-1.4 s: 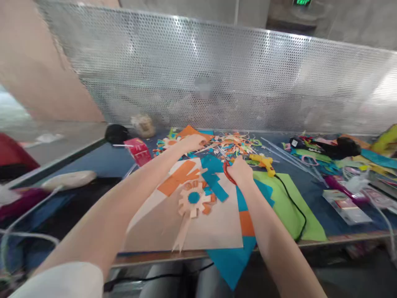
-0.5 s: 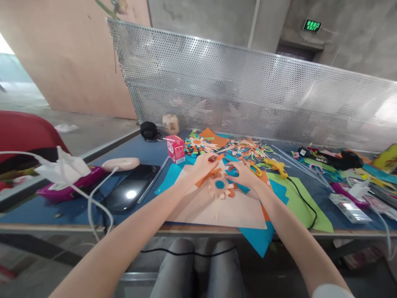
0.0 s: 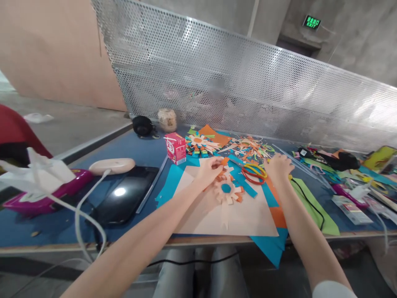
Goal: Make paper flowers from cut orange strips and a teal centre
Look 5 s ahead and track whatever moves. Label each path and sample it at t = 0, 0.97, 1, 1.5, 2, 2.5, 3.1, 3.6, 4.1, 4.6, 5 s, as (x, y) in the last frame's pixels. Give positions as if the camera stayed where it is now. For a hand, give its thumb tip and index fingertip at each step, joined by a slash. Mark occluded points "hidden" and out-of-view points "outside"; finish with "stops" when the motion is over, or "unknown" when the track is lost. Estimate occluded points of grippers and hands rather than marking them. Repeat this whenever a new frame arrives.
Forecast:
yellow hot glue gun: (284, 162) (288, 151) (288, 149) (250, 146) (246, 148) (245, 148) (245, 148) (245, 148) (265, 151) (269, 162) (278, 168)
short orange paper strip: (225, 162) (221, 163) (221, 163) (221, 162) (222, 163) (222, 163) (222, 162) (221, 162) (220, 162) (218, 158) (214, 158)
left hand: (226, 166)/(225, 163) (222, 162)/(221, 163) (222, 162)/(222, 163) (224, 161)/(220, 162) (225, 162)/(223, 164) (225, 162)/(222, 163) (225, 162)/(220, 163) (223, 161)/(219, 163) (222, 160)/(219, 159) (218, 161)/(217, 156) (217, 160)/(216, 155)
right hand: (266, 159)/(277, 156) (284, 158)/(298, 156) (285, 156)/(298, 154) (251, 158)/(259, 149) (248, 161)/(253, 151) (248, 161)/(252, 152) (250, 161)/(252, 152) (252, 161)/(252, 152) (262, 158)/(271, 155) (261, 161)/(266, 159) (228, 188)/(232, 179)

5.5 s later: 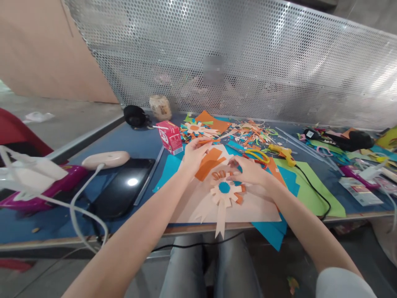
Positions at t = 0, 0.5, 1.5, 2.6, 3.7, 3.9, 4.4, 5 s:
paper flower with teal centre: (224, 188) (227, 185) (233, 165) stops
short orange paper strip: (205, 142) (208, 140) (213, 144) (215, 143) (252, 141) (255, 140) (258, 141) (257, 143)
left hand: (212, 144)/(210, 141) (212, 143)/(209, 140) (217, 149)/(213, 150) (218, 147)/(215, 145) (231, 166)/(224, 162) (230, 166)/(224, 163) (223, 155)/(223, 157) (227, 168)/(233, 160)
right hand: (227, 178)/(229, 167) (230, 173)/(228, 165) (241, 156)/(244, 149) (246, 148)/(243, 144) (258, 138)/(260, 141) stops

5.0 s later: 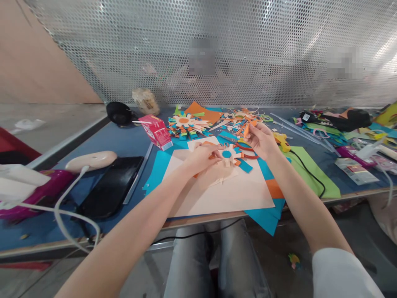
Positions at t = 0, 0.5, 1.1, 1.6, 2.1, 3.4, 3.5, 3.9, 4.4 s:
paper flower with teal centre: (226, 154) (226, 150) (224, 159) (225, 157) (227, 150) (243, 138) (246, 138) (244, 148) (243, 149)
short orange paper strip: (247, 130) (241, 139) (239, 144) (238, 143) (244, 137) (258, 130) (260, 128) (257, 131) (250, 138)
left hand: (220, 159)/(226, 150) (217, 143)/(215, 140) (214, 154)/(213, 157) (216, 151)/(214, 153) (217, 142)/(216, 144) (203, 134)/(205, 133) (194, 131)/(201, 129) (153, 112)/(171, 107) unknown
right hand: (247, 123)/(250, 128) (244, 136)/(244, 135) (240, 141)/(240, 139) (236, 140)/(239, 138) (245, 134)/(246, 132) (260, 127)/(266, 126) (263, 126)/(268, 125) (259, 128)/(265, 127) (250, 136)/(252, 134)

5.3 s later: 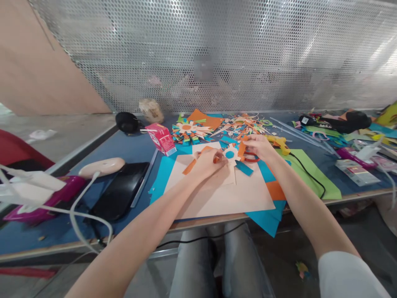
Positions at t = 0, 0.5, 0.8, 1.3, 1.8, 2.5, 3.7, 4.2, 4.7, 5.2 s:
paper flower with teal centre: (230, 155) (229, 153) (223, 142) (210, 135) (213, 139) (219, 143) stops
short orange paper strip: (242, 148) (245, 146) (251, 134) (247, 137) (244, 138) (243, 138) (241, 141) stops
left hand: (226, 159)/(223, 158) (226, 155)/(220, 158) (219, 147)/(214, 150) (211, 143)/(208, 142) (215, 147)/(208, 147) (220, 150)/(216, 149) (221, 150)/(218, 149) stops
right hand: (242, 143)/(243, 140) (243, 141)/(245, 139) (253, 125)/(255, 128) (248, 130)/(254, 134) (246, 132)/(251, 135) (236, 141)/(241, 139) (234, 143)/(237, 139) (235, 142)/(234, 142) stops

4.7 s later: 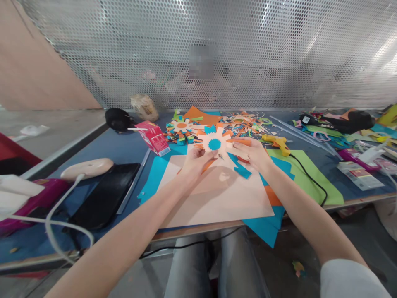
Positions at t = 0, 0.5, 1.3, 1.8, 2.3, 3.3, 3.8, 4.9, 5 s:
paper flower with teal centre: (215, 144) (215, 144) (218, 145) (218, 144) (219, 145) (219, 152) (221, 153) (213, 141) (215, 139)
short orange paper strip: (241, 142) (241, 143) (241, 142) (241, 141) (242, 141) (237, 148) (237, 154) (240, 141) (241, 138)
right hand: (232, 144)/(232, 141) (231, 146)/(231, 142) (231, 146)/(235, 142) (231, 147)/(235, 141) (230, 146)/(233, 140) (234, 147)/(227, 142) (231, 152)/(226, 151) (231, 144)/(234, 135) (234, 142)/(238, 134)

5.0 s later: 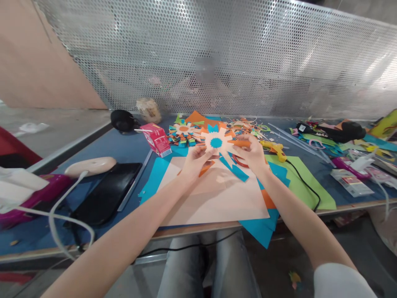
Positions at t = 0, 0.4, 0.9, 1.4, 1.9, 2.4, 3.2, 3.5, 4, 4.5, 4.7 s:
yellow hot glue gun: (274, 147) (274, 147) (274, 147) (271, 146) (270, 120) (232, 133) (229, 134) (230, 134) (264, 144) (267, 151) (267, 151)
paper flower with teal centre: (216, 142) (218, 145) (209, 143) (210, 142) (208, 142) (206, 143) (204, 142) (205, 142) (206, 141) (207, 142) (211, 145)
short orange paper strip: (241, 143) (235, 147) (221, 158) (219, 159) stops
left hand: (216, 149)/(212, 150) (207, 141)/(217, 148) (212, 151)/(201, 149) (210, 148)/(201, 148) (207, 146)/(199, 149) (203, 145)/(201, 144) (203, 145)/(199, 147) (202, 145)/(198, 148) (202, 142)/(201, 145) (205, 145)/(199, 147) (209, 149)/(203, 152)
right hand: (234, 146)/(237, 139) (232, 150)/(230, 148) (231, 160)/(231, 142) (267, 150)/(280, 149) (264, 134)/(277, 125) (239, 145)/(242, 132) (242, 145)/(239, 135) (242, 145)/(239, 134) (259, 146)/(271, 140) (224, 163)/(222, 155) (224, 161)/(225, 153)

